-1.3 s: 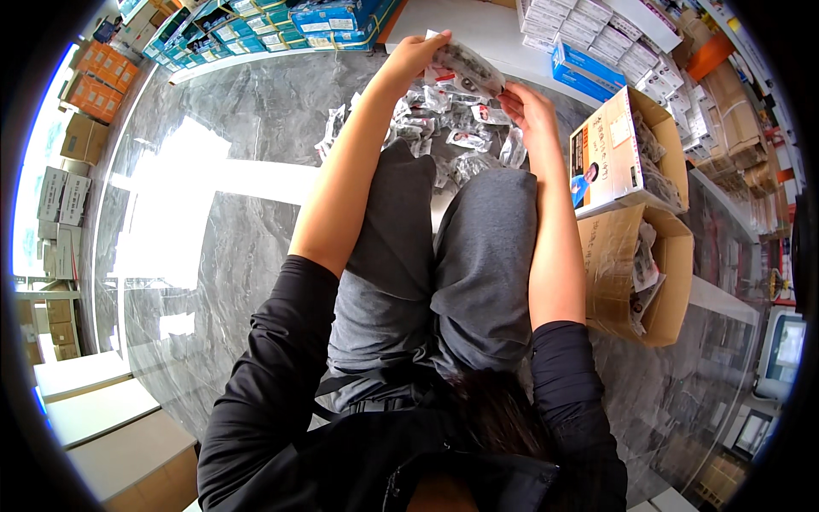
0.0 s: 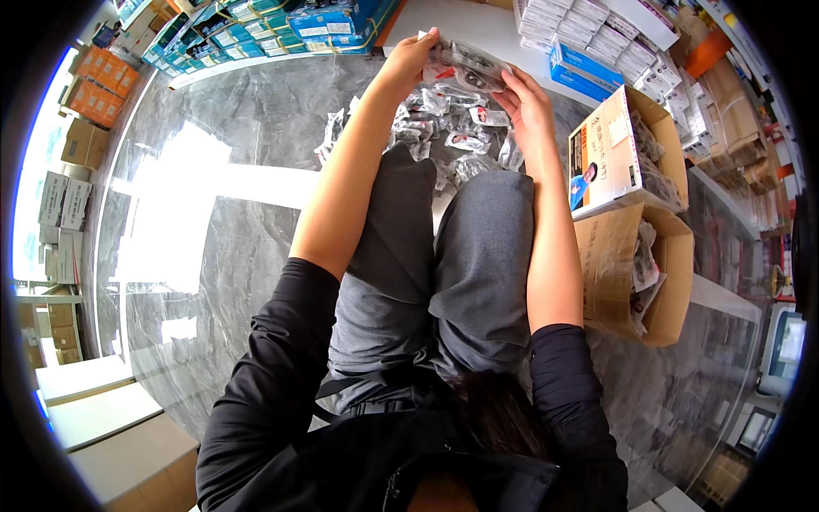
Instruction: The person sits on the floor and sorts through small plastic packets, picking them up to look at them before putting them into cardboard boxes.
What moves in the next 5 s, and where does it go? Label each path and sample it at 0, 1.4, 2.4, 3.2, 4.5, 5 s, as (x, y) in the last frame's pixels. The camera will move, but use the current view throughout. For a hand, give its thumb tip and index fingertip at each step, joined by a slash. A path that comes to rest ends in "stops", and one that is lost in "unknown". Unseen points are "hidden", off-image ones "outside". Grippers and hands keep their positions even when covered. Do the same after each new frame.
narrow clear plastic packet with dark parts and red label: (466, 67) (478, 71) (490, 74) (485, 76) (476, 54) (475, 50)
left hand: (435, 30)/(447, 43) (443, 29)/(446, 47) (473, 34)/(474, 47) (483, 49)/(477, 52) (446, 31)/(450, 48) (435, 30)/(428, 50)
right hand: (509, 75)/(504, 66) (527, 70)/(523, 78) (534, 70)/(525, 67) (514, 65)/(508, 65) (510, 73)/(510, 82) (522, 74)/(525, 80)

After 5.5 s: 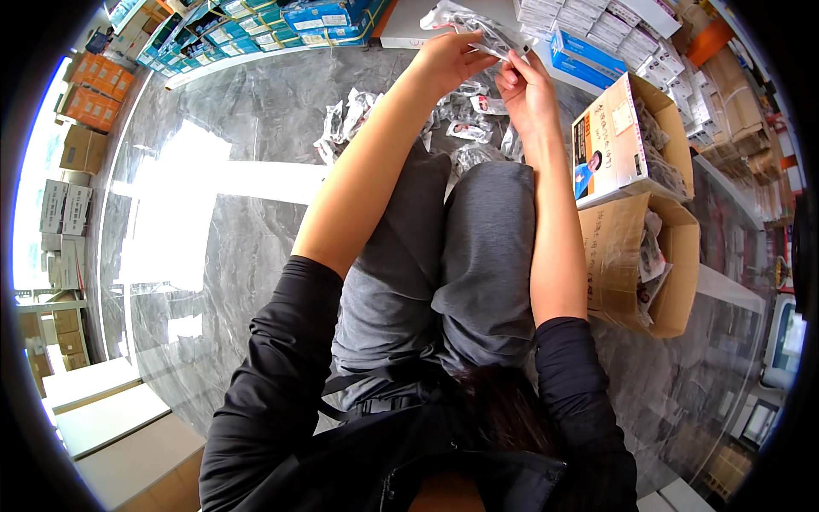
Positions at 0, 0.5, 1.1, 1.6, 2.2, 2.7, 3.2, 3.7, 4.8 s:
narrow clear plastic packet with dark parts and red label: (475, 29) (487, 31) (486, 30) (482, 33) (481, 50) (502, 57) (502, 55) (492, 59) (520, 54)
left hand: (477, 30)/(478, 37) (493, 44)/(488, 49) (462, 22)/(471, 23) (440, 15)/(447, 25) (453, 19)/(453, 36) (463, 15)/(468, 35) (461, 15)/(468, 30) (453, 22)/(457, 33) (514, 38)/(514, 49)
right hand: (515, 51)/(518, 58) (502, 56)/(497, 56) (496, 52)/(502, 67) (495, 56)/(508, 82) (507, 64)/(513, 78) (549, 53)/(533, 56) (556, 54)/(538, 55) (536, 54)/(525, 62) (546, 62)/(537, 57)

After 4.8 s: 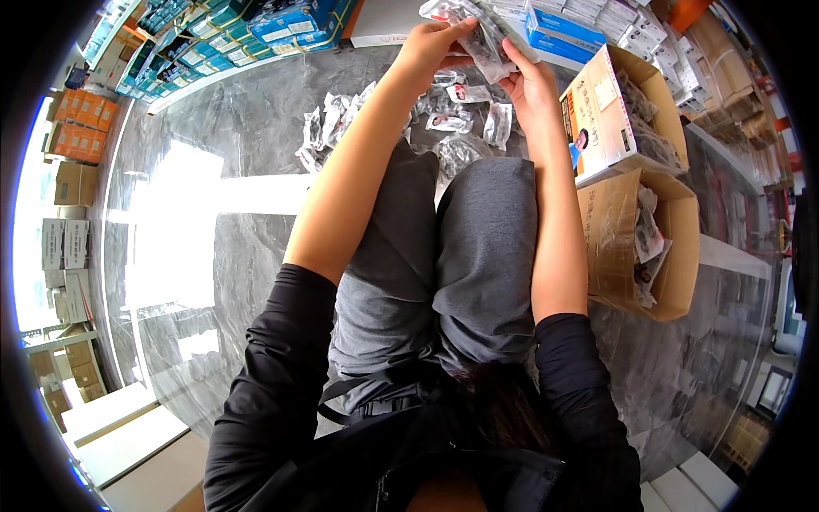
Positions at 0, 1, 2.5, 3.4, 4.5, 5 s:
left hand: (472, 23)/(475, 34) (449, 17)/(452, 20) (440, 10)/(447, 16) (450, 25)/(451, 16) (444, 14)/(453, 19) (435, 6)/(442, 15)
right hand: (510, 44)/(501, 39) (500, 46)/(492, 39) (489, 51)/(481, 49) (495, 50)/(488, 49) (485, 50)/(484, 34) (482, 55)/(483, 37)

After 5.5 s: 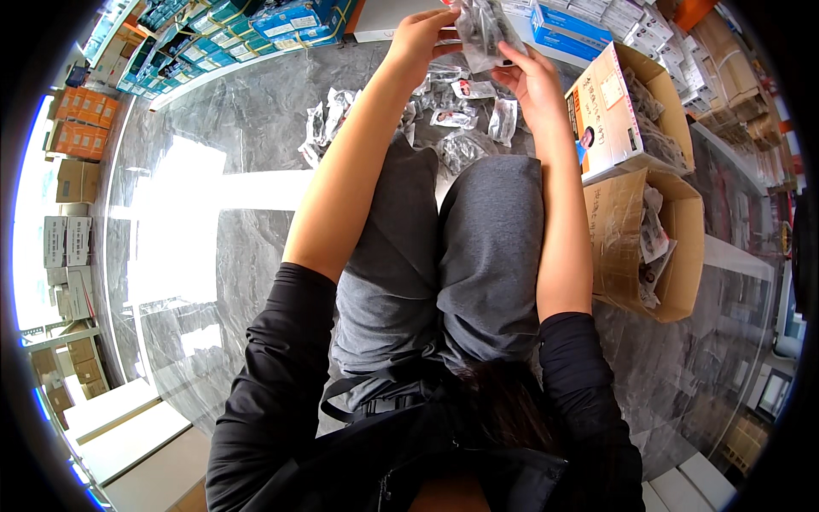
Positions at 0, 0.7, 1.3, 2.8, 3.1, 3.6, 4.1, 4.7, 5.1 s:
narrow clear plastic packet with dark parts and red label: (482, 29) (504, 33) (504, 35) (490, 42) (488, 43) (549, 77) (656, 225) hidden hidden
left hand: (454, 13)/(461, 15) (459, 21)/(473, 21) (464, 21)/(476, 25) (449, 24)/(453, 22) (454, 18)/(458, 14) (540, 57)/(533, 42) (596, 139)/(592, 127) (456, 89)/(458, 92) (441, 88)/(446, 92)
right hand: (505, 48)/(500, 39) (527, 46)/(523, 46) (529, 48)/(525, 48) (520, 49)/(512, 44) (527, 47)/(519, 44) (549, 90)/(546, 89) (645, 175)/(647, 181) (496, 109)/(493, 106) (470, 153)/(484, 141)

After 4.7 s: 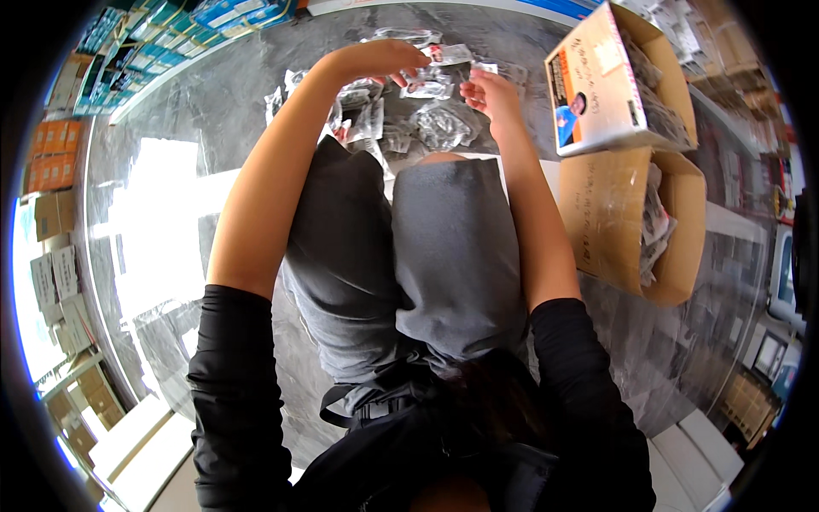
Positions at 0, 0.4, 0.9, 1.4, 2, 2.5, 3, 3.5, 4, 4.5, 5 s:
wide crinkled clear plastic packet with metal parts: (447, 125) (447, 125) (436, 125) (425, 31) (414, 58) (414, 46) (409, 47) (408, 45) (416, 41) (418, 58) (400, 50)
left hand: (425, 62)/(428, 63) (407, 62)/(414, 65) (413, 62)/(411, 60) outside/(413, 6) outside/(399, 10) outside outside outside/(378, 0) outside (420, 11)/(421, 7) outside
right hand: (474, 79)/(471, 75) (448, 125)/(462, 110) (442, 118)/(453, 121) (436, 1)/(464, 9) (437, 27)/(453, 38) (459, 10)/(454, 14) (457, 10)/(453, 13) (456, 7)/(450, 11) outside/(462, 9) (431, 21)/(433, 19) (453, 22)/(455, 23)

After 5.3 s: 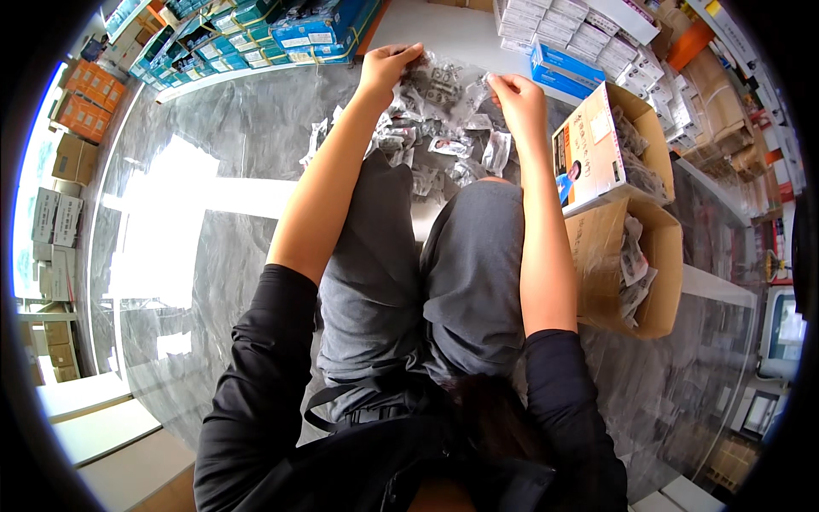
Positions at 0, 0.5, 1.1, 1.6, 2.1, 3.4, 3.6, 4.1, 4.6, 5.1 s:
wide crinkled clear plastic packet with metal parts: (443, 88) (450, 72) (468, 69) (481, 88) (508, 76) (601, 120) (636, 134) hidden hidden hidden
left hand: (421, 48)/(421, 53) (414, 48)/(418, 53) (440, 46)/(442, 68) (458, 49)/(460, 62) (478, 67)/(477, 83) (553, 108)/(548, 110) (552, 108)/(547, 111) (543, 97)/(542, 107) (539, 103)/(535, 110) (496, 141)/(489, 139)
right hand: (492, 79)/(493, 84) (474, 79)/(483, 93) (501, 66)/(500, 80) (497, 81)/(496, 81) (519, 77)/(515, 76) (605, 126)/(610, 132) (603, 127)/(617, 142) (620, 141)/(618, 141) (591, 130)/(583, 122) (498, 168)/(505, 166)

